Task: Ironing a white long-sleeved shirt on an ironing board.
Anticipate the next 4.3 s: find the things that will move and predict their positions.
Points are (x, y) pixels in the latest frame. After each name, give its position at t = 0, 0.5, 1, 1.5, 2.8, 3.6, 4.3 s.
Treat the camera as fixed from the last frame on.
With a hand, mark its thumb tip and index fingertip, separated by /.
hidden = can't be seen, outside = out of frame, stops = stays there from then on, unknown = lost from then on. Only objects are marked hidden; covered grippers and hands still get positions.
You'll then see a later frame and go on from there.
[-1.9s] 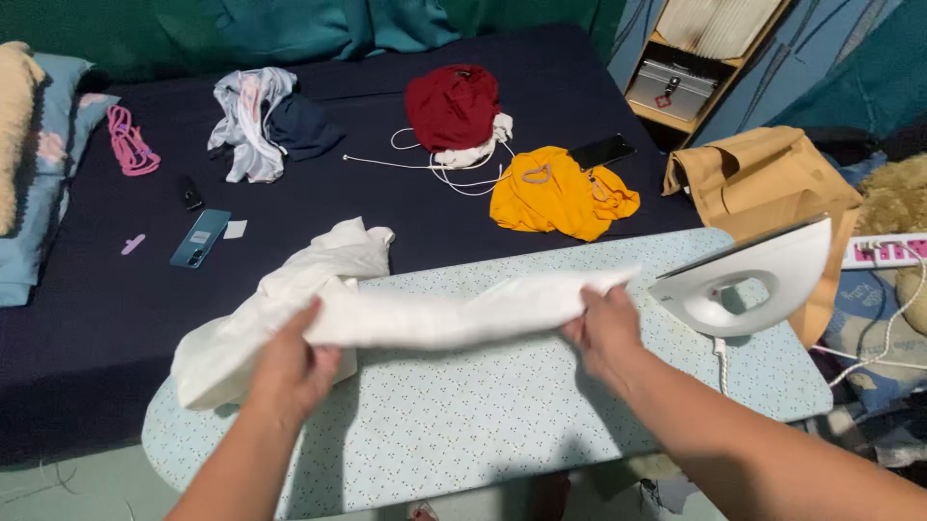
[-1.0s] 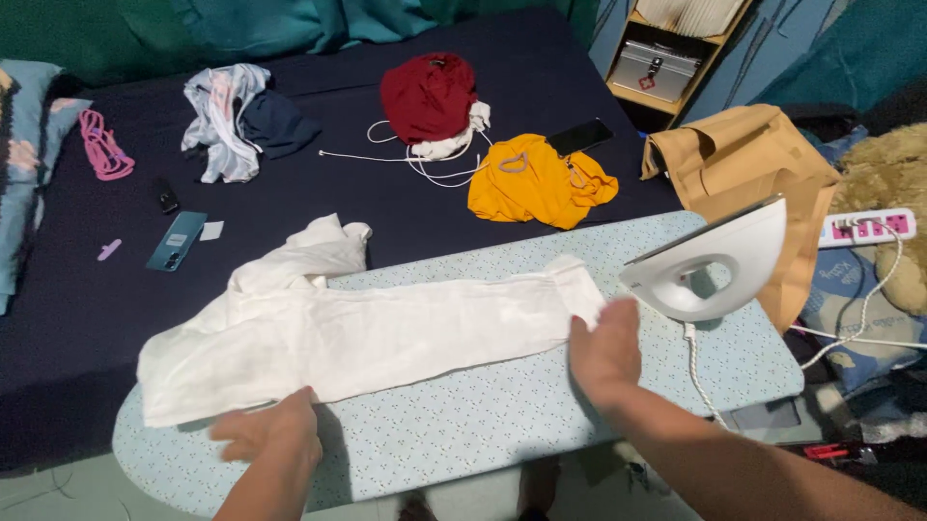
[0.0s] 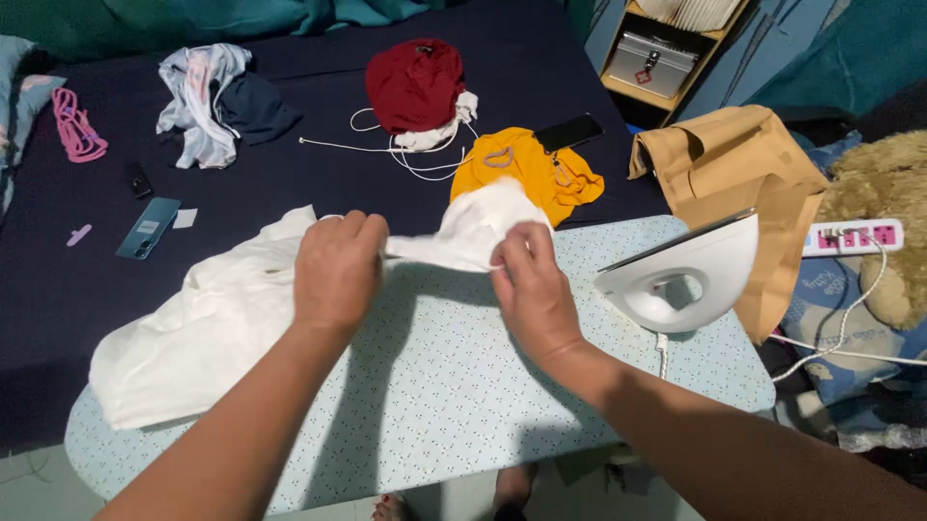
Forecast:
white long-sleeved shirt: (268, 297) (284, 312) (304, 310) (306, 318) (286, 312) (282, 321) (262, 320)
white clothes iron: (682, 275) (682, 275) (682, 275) (682, 275) (578, 354) (572, 329) (560, 333)
left hand: (368, 247)/(374, 242) (471, 381)/(484, 348) (487, 361)/(498, 338) (517, 352)/(508, 334) (412, 341)/(415, 303) (409, 344)/(415, 304) (398, 328)/(404, 295)
right hand: (494, 273)/(501, 259) (521, 345)/(513, 301) (568, 386)/(561, 372) (645, 346)/(683, 340) (562, 375)/(579, 343) (546, 326)/(573, 308) (533, 332)/(562, 314)

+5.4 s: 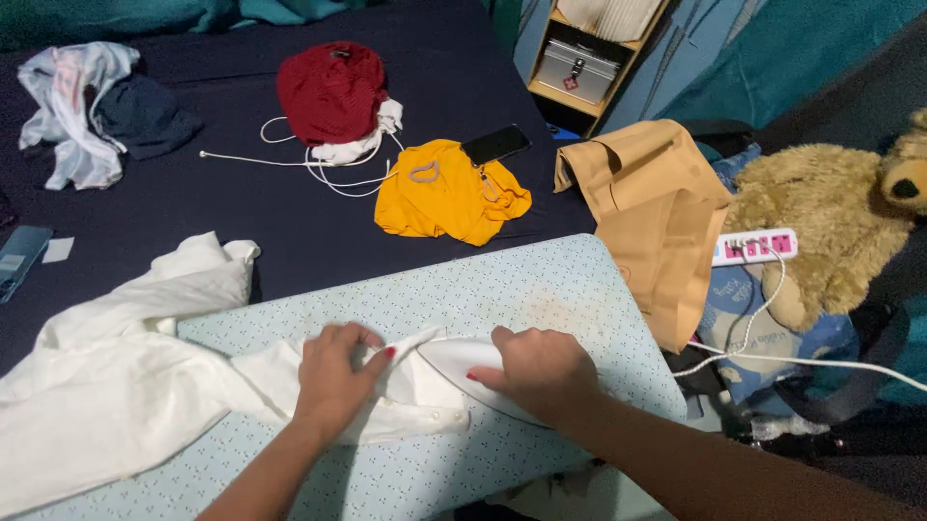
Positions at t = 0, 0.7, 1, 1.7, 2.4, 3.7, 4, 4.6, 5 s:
white long-sleeved shirt: (174, 369) (168, 370) (184, 363) (162, 380) (164, 377) (150, 381) (168, 377) (174, 369) (161, 367)
white clothes iron: (500, 376) (480, 360) (467, 346) (447, 332) (455, 340) (466, 342) (456, 343) (459, 346) (458, 350)
left hand: (392, 358)/(375, 349) (376, 320)/(369, 321) (371, 344)/(360, 344) (350, 349)/(348, 347) (346, 356)/(337, 350) (318, 324)/(314, 327) (299, 321)/(299, 332) (285, 318)/(303, 324) (188, 371)/(191, 375)
right hand: (468, 379)/(504, 352) (448, 359)/(482, 336) (431, 337)/(468, 320) (412, 325)/(449, 302) (421, 342)/(457, 316) (455, 369)/(474, 333) (441, 368)/(460, 332) (446, 376)/(460, 336) (454, 376)/(472, 342)

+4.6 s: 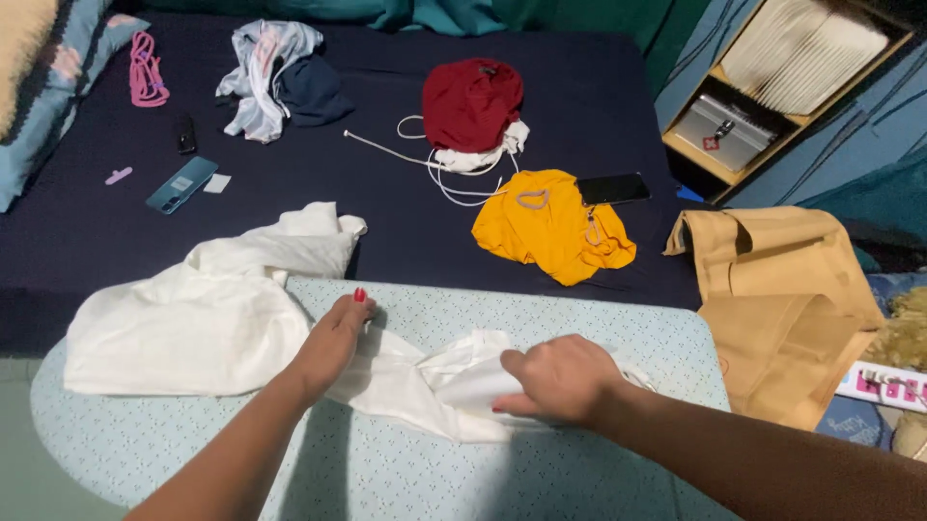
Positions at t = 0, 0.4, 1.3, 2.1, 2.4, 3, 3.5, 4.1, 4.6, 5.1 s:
white long-sleeved shirt: (261, 321) (252, 316) (275, 331) (249, 330) (248, 333) (242, 336) (246, 334) (242, 311) (200, 208) (286, 291)
white clothes iron: (521, 388) (520, 392) (680, 355) (670, 360) (673, 360) (687, 380) (690, 366) stops
left hand: (362, 303)/(376, 311) (271, 327)/(272, 330) (451, 408)/(458, 388) (260, 371)/(229, 369) (235, 374)/(206, 386) (223, 368)/(219, 394) (204, 347)/(217, 360) (57, 276)/(118, 258) (48, 163)/(93, 154) (244, 289)/(309, 292)
right hand: (497, 410)/(521, 371) (505, 412)/(531, 382) (677, 379)/(687, 355) (654, 403)/(676, 383) (656, 404)/(675, 389) (663, 423)/(679, 406) (504, 465)/(517, 427) (485, 369)/(470, 373) (465, 367)/(457, 391) (432, 297)/(410, 294)

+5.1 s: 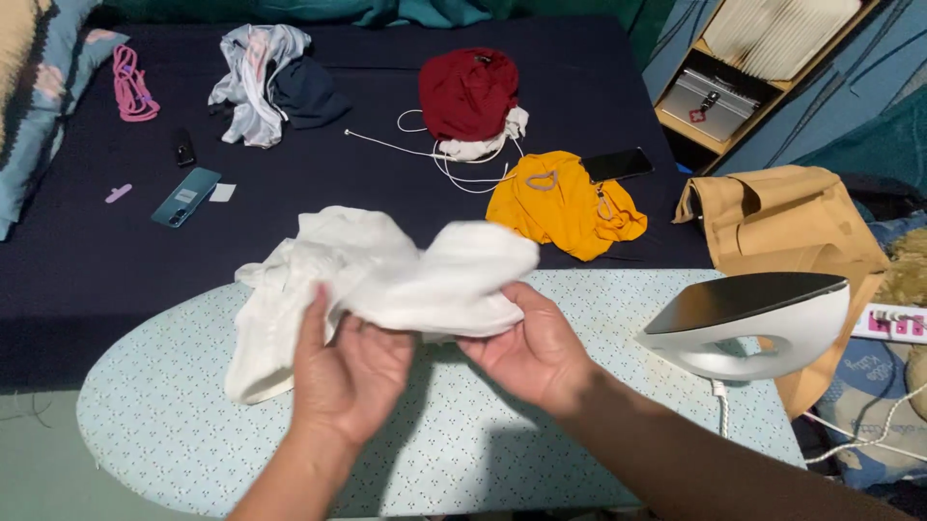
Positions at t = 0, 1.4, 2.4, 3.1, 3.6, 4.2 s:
white long-sleeved shirt: (355, 282) (322, 335) (312, 335) (354, 338) (370, 344) (331, 321)
white clothes iron: (750, 326) (750, 326) (750, 326) (750, 326) (773, 336) (596, 320)
left hand: (320, 281)/(376, 282) (293, 389)/(260, 358) (486, 402)/(481, 335) (540, 409)/(543, 343) (550, 409)/(558, 346) (267, 372)/(264, 383)
right hand: (499, 278)/(472, 278) (543, 368)/(545, 381) (624, 439)/(629, 470) (703, 402)/(748, 411) (723, 387)/(755, 370) (585, 318)/(606, 304)

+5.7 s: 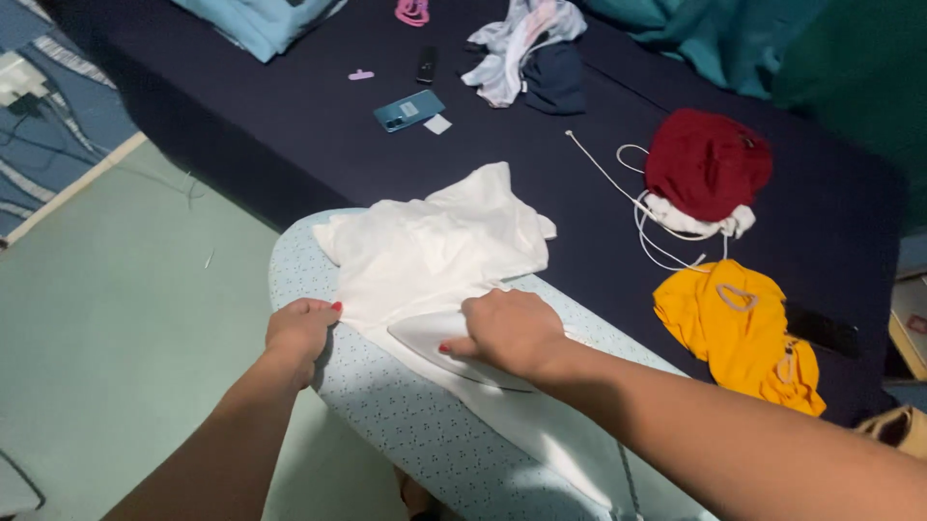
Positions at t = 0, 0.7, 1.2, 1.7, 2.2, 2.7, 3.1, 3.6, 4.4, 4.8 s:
white long-sleeved shirt: (435, 282) (461, 284) (466, 275) (463, 286) (481, 303) (478, 300) (465, 298) (468, 299) (467, 301) (466, 285)
white clothes iron: (466, 347) (508, 319) (524, 318) (512, 342) (572, 380) (561, 336) (534, 315) (546, 310) (560, 329) (466, 358)
left hand: (339, 310)/(334, 314) (381, 306)/(355, 321) (365, 320)/(349, 335) (361, 311)/(314, 273) (461, 266)/(486, 256) (426, 293)/(439, 241) (400, 293)/(425, 243) (395, 277)/(428, 244) (392, 273)/(426, 248) (400, 268)/(430, 251)
right hand: (441, 356)/(482, 337) (485, 320)/(523, 303) (502, 320)/(539, 303) (490, 346)/(533, 335) (561, 370)/(595, 366) (540, 323)/(580, 319) (520, 321)/(552, 301) (529, 315)/(565, 295) (541, 327)/(579, 310) (447, 381)/(479, 348)

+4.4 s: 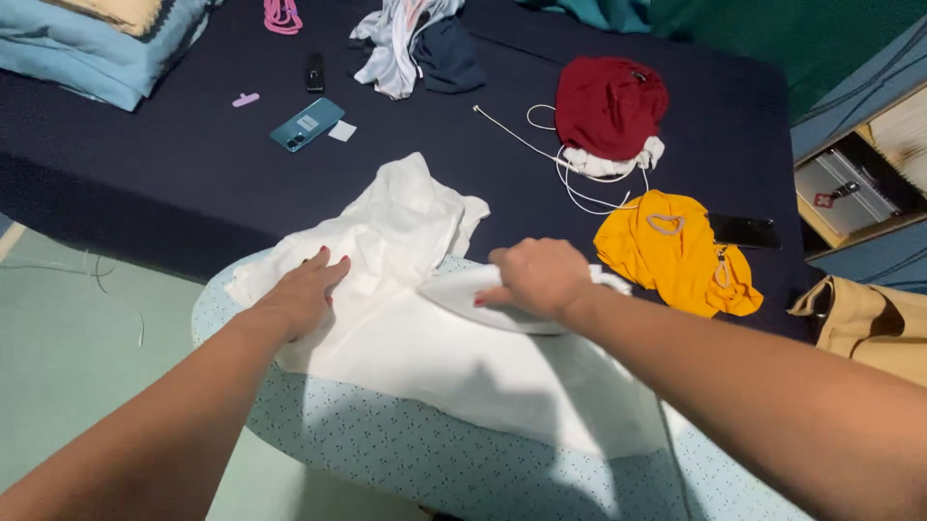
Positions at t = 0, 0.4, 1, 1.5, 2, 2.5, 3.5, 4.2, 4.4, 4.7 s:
white clothes iron: (500, 300) (415, 359) (513, 364) (540, 393) (559, 414) (578, 384) (648, 433) (556, 343) (558, 362) (562, 377)
left hand: (319, 297)/(347, 261) (325, 290)/(353, 263) (328, 303)/(348, 266) (373, 368)/(334, 350) (347, 370)/(324, 395) (335, 366)/(327, 394) (501, 327)/(493, 313) (430, 273)/(429, 276) (414, 270)/(416, 275) (400, 264)/(403, 261)
right hand: (477, 305)/(510, 277) (398, 390)/(423, 345) (490, 382)/(520, 348) (522, 412)/(550, 376) (530, 418)/(572, 402) (543, 376)/(584, 360) (623, 412)/(664, 431) (530, 330)/(575, 329) (536, 351)/(584, 343) (540, 371)/(586, 363)

